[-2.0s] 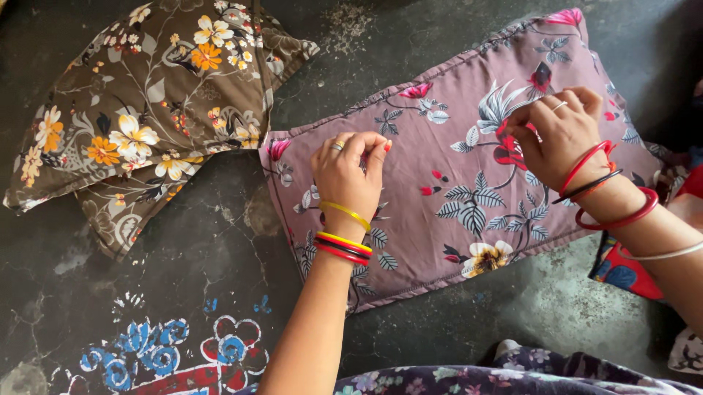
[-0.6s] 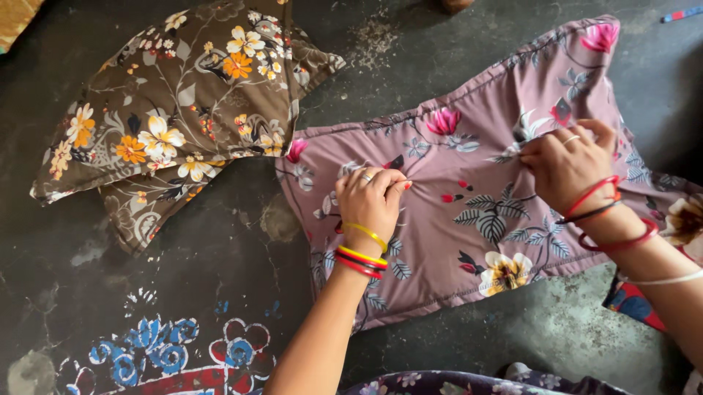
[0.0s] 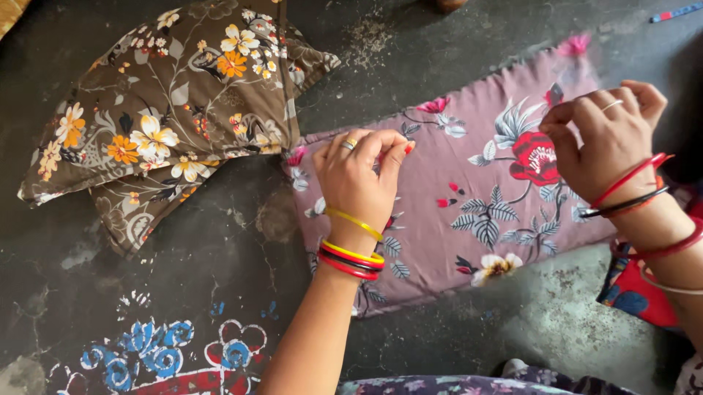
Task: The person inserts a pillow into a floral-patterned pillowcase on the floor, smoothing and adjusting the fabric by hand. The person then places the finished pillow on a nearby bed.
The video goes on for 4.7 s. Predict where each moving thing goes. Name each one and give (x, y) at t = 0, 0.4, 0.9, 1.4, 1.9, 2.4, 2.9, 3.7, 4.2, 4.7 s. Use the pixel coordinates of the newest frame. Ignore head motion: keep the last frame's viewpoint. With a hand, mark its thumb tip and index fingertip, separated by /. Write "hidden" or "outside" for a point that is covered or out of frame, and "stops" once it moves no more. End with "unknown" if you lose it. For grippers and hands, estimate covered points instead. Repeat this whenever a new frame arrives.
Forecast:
mauve floral pillow: (450, 184) (450, 184) (450, 184) (450, 184) (450, 184) (450, 184) (450, 193) (483, 225) (561, 333) outside
left hand: (408, 146)/(397, 147) (400, 158)/(389, 161) (420, 179)/(409, 166) (392, 196)/(378, 178) (432, 203)/(420, 182) (409, 213)/(396, 182) (405, 212)/(397, 196) (415, 187)/(408, 185) (463, 215)/(449, 210) (442, 270)/(431, 267)
right hand: (552, 122)/(561, 132) (536, 138)/(544, 145) (490, 176)/(493, 163) (509, 184)/(505, 161) (473, 192)/(468, 165) (477, 197)/(470, 163) (472, 193)/(466, 173) (520, 160)/(522, 162) (630, 142)/(639, 145) (649, 170)/(652, 173)

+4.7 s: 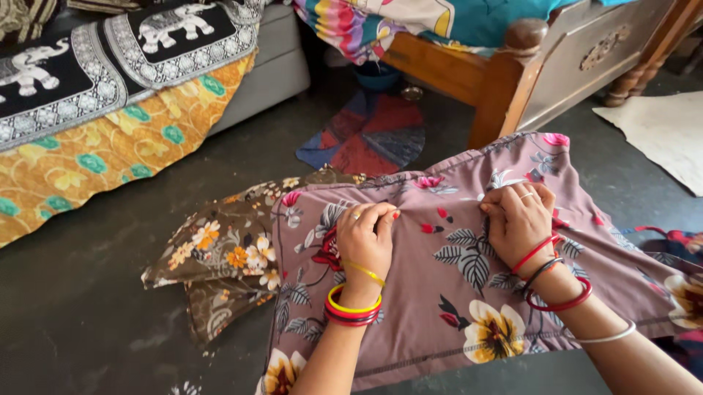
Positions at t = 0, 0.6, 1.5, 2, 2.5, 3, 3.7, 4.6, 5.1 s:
mauve floral pillow: (445, 263) (439, 251) (470, 178) (491, 143) (498, 122) (490, 97) (524, 54) (462, 17) (423, 0)
left hand: (393, 208)/(390, 208) (388, 214)/(384, 212) (421, 103)/(412, 103) (447, 72)/(439, 72) (457, 57)/(450, 57) (461, 33)/(454, 33) outside outside outside
right hand: (489, 202)/(489, 202) (480, 212)/(484, 211) (542, 107)/(542, 107) (555, 73)/(555, 74) (560, 54)/(561, 55) (552, 36)/(552, 36) (567, 1)/(571, 3) outside outside

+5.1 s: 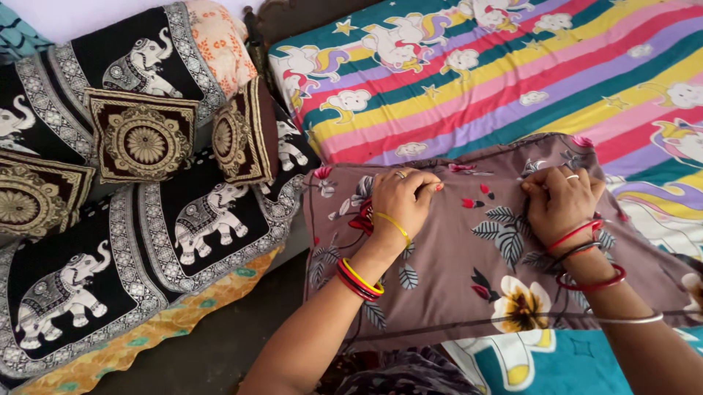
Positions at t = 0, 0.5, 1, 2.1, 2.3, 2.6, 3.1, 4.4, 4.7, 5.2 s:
mauve floral pillow: (478, 244) (446, 168) (420, 98) (382, 63) (366, 61) (347, 55) (335, 31) (321, 39) stops
left hand: (438, 184)/(435, 185) (415, 137)/(411, 139) (405, 69)/(404, 71) (379, 40)/(378, 44) (366, 50)/(366, 53) (345, 57)/(343, 59) (332, 33)/(332, 34) (335, 80)/(331, 69) stops
right hand: (528, 183)/(536, 191) (494, 136)/(496, 138) (484, 77)/(488, 81) (451, 50)/(455, 53) (429, 57)/(432, 59) (396, 65)/(399, 65) (375, 33)/(377, 34) (348, 90)/(351, 77) stops

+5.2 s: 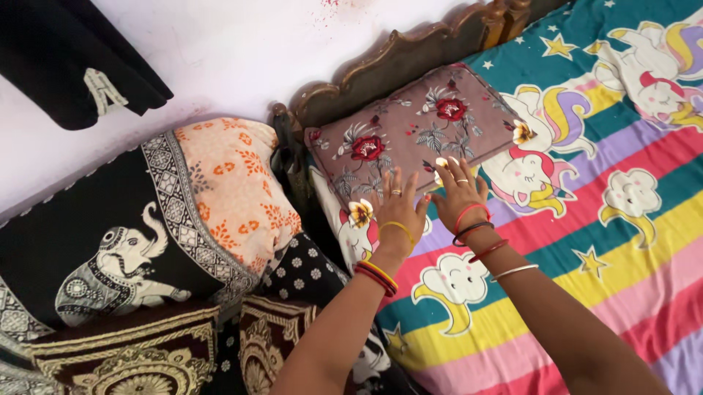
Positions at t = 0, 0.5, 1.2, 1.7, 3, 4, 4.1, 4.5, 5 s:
left hand: (427, 198)/(414, 172) (446, 222)/(432, 189) (464, 262)/(454, 220) (483, 281)/(472, 238) (588, 354)/(605, 312) outside/(616, 359) outside/(616, 361) outside outside
right hand: (434, 197)/(439, 166) (450, 219)/(456, 184) (471, 255)/(483, 218) (486, 272)/(502, 234) (585, 348)/(624, 317) outside/(644, 384) outside/(642, 385) outside outside

